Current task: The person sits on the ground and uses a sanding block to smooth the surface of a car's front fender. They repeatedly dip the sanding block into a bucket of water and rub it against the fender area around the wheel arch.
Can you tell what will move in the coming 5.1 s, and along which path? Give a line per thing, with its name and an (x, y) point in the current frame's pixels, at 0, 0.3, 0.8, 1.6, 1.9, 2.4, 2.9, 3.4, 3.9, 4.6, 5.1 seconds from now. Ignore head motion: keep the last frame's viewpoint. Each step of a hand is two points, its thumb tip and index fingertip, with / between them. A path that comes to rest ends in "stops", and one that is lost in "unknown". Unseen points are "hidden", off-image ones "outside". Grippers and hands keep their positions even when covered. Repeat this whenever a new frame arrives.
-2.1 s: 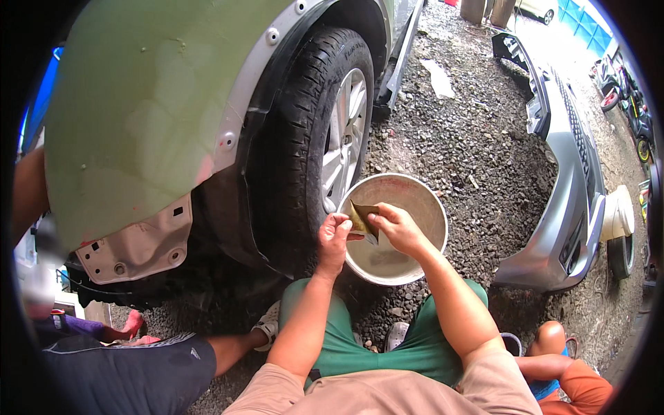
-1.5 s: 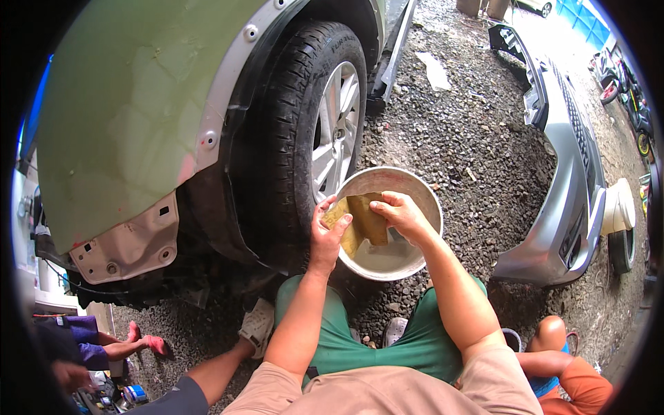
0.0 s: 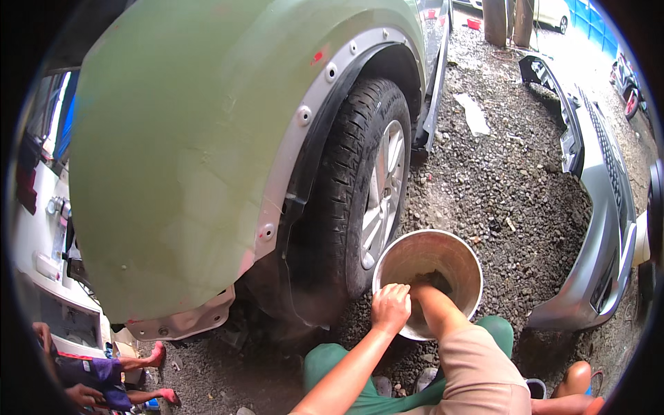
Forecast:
black sandpaper sheet: hidden hidden (428, 261) (441, 242) (398, 257) (421, 267) (426, 262) (423, 267) (420, 267) (415, 263) (417, 287)
left hand: (408, 295)/(408, 287) (413, 296)/(408, 292) (416, 304)/(411, 297) (433, 280)/(434, 268) (390, 267)/(394, 260) (409, 271)/(411, 262) (412, 270)/(413, 264) (420, 276)/(419, 267) (414, 271)/(418, 263) (415, 272)/(416, 265) (415, 273)/(418, 269)
right hand: (406, 283)/(410, 276) (407, 283)/(412, 277) (437, 261)/(433, 254) (446, 241)/(447, 241) (410, 263)/(414, 261) (435, 255)/(437, 249) (440, 251)/(439, 243) (437, 253)/(436, 245) (427, 266)/(424, 261) (425, 269)/(423, 256) (431, 273)/(433, 272)

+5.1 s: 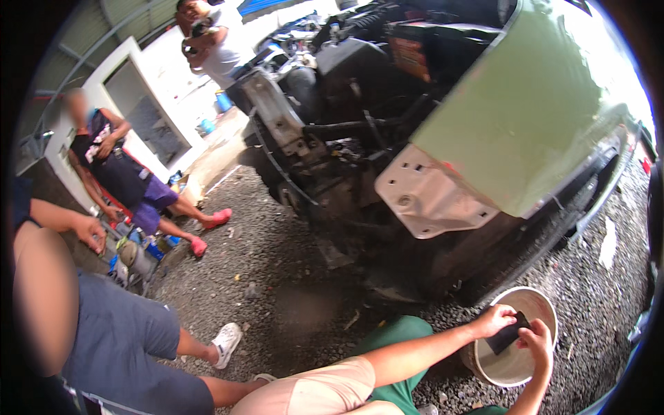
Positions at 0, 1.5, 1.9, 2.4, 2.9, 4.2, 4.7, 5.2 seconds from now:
tan sanding block: hidden hidden hidden hidden hidden hidden (475, 353) (508, 332)
black sandpaper sheet: (507, 333) (504, 335) (503, 328) (502, 326) (509, 313) (511, 315) (507, 316) (509, 305)
left hand: (516, 321)/(518, 320) (507, 315)/(507, 317) (511, 308)/(512, 310) (512, 310)/(511, 314) (503, 308)/(505, 305) (498, 324)/(509, 303) stops
right hand: (524, 330)/(525, 331) (511, 326)/(512, 323) (510, 323)/(510, 319) (512, 321)/(511, 319) (517, 321)/(518, 316) (477, 346)/(479, 343) (473, 349)/(476, 348) (499, 335)/(512, 333)

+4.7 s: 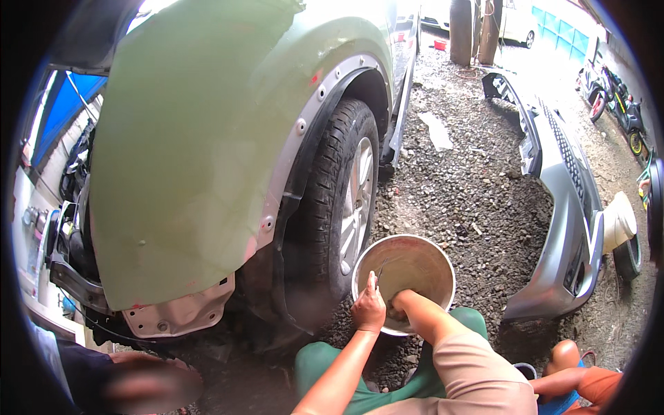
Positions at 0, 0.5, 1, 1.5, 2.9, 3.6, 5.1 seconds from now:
tan sanding block: (397, 309) (398, 279) (397, 285) (388, 289) (388, 294) hidden (418, 289)
black sandpaper sheet: (379, 277) (373, 268) (387, 280) hidden hidden hidden (392, 272)
left hand: (377, 289)/(371, 271) (375, 286)/(373, 268) (385, 290)/(382, 288) (379, 260)/(372, 240) outside (414, 267)/(409, 254) (389, 280)/(386, 269)
right hand: (391, 309)/(393, 305) (392, 290)/(403, 276) (392, 295)/(398, 286) (389, 300)/(399, 294) (386, 308)/(393, 302) (398, 295)/(407, 290) (419, 286)/(418, 284)

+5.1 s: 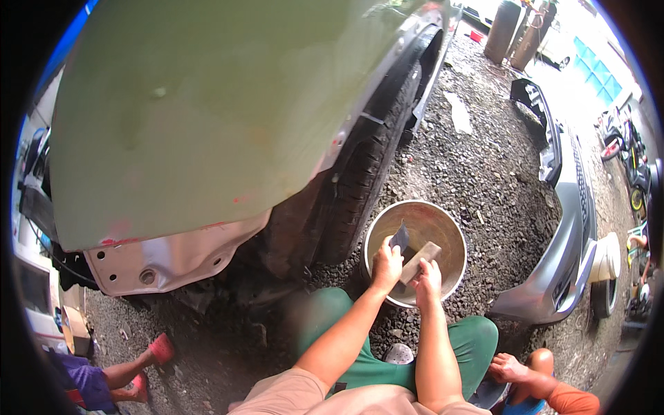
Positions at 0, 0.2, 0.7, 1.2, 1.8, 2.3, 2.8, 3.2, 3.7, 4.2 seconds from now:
tan sanding block: (420, 262) (410, 263) (410, 262) (411, 252) (410, 252) (419, 257) (420, 261) (464, 273) (402, 54) (399, 54)
black sandpaper sheet: (399, 240) (398, 242) (399, 239) (388, 239) (396, 244) (408, 254) (425, 245) (465, 267) (404, 52) (400, 53)
left hand: (396, 247)/(394, 235) (391, 249)/(392, 236) (390, 243)/(389, 235) (386, 241)/(390, 232) (399, 252)/(402, 245) (392, 264)/(404, 245) (418, 251)/(418, 237) (480, 272)/(478, 228) unknown
right hand: (423, 260)/(420, 258) (413, 256)/(410, 259) (408, 258)/(408, 258) (397, 258)/(420, 239) (407, 256)/(414, 245) (420, 259)/(418, 243) (425, 252)/(428, 239) (463, 267)/(461, 265) (408, 46)/(402, 65) (405, 40)/(406, 66)

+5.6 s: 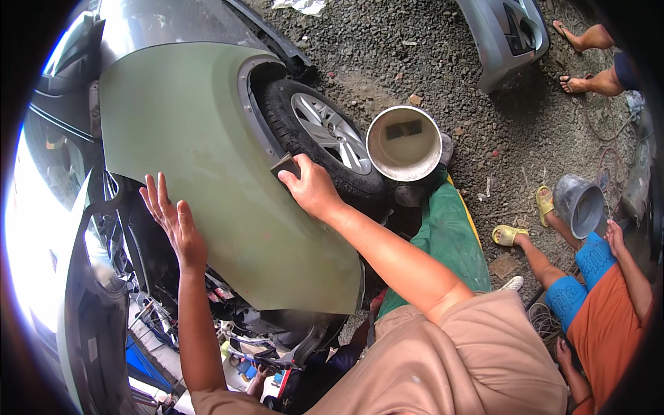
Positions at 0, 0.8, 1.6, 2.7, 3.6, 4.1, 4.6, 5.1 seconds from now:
tan sanding block: (285, 168) (278, 154) (302, 191) (282, 164) (280, 156) (280, 154) (284, 166) (280, 164)
black sandpaper sheet: (284, 166) (277, 153) (301, 189) (281, 163) (279, 155) (279, 153) (284, 165) (279, 163)
right hand: (280, 169)/(291, 158) (276, 162)/(288, 152) (294, 192)/(303, 177) (279, 172)/(290, 156) (277, 167)/(288, 153) (278, 165)/(291, 151) (283, 175)/(293, 159) (278, 172)/(289, 156)

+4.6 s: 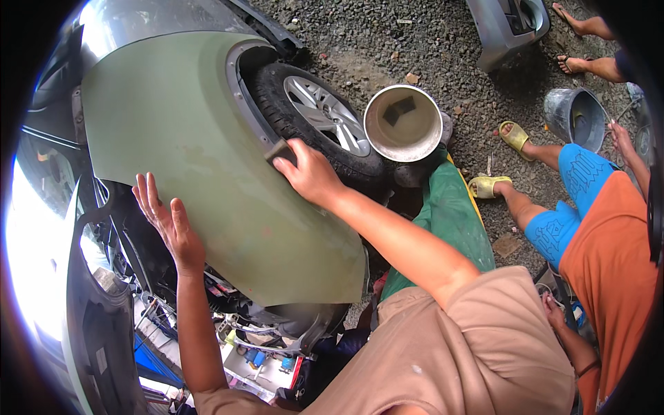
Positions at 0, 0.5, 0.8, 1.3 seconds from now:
tan sanding block: (280, 154) (275, 153) (333, 180) (440, 157)
black sandpaper sheet: (279, 153) (274, 152) (331, 178) (439, 153)
right hand: (279, 163)/(289, 146) (274, 161)/(285, 143) (333, 189)/(337, 173) (437, 162)/(441, 145)

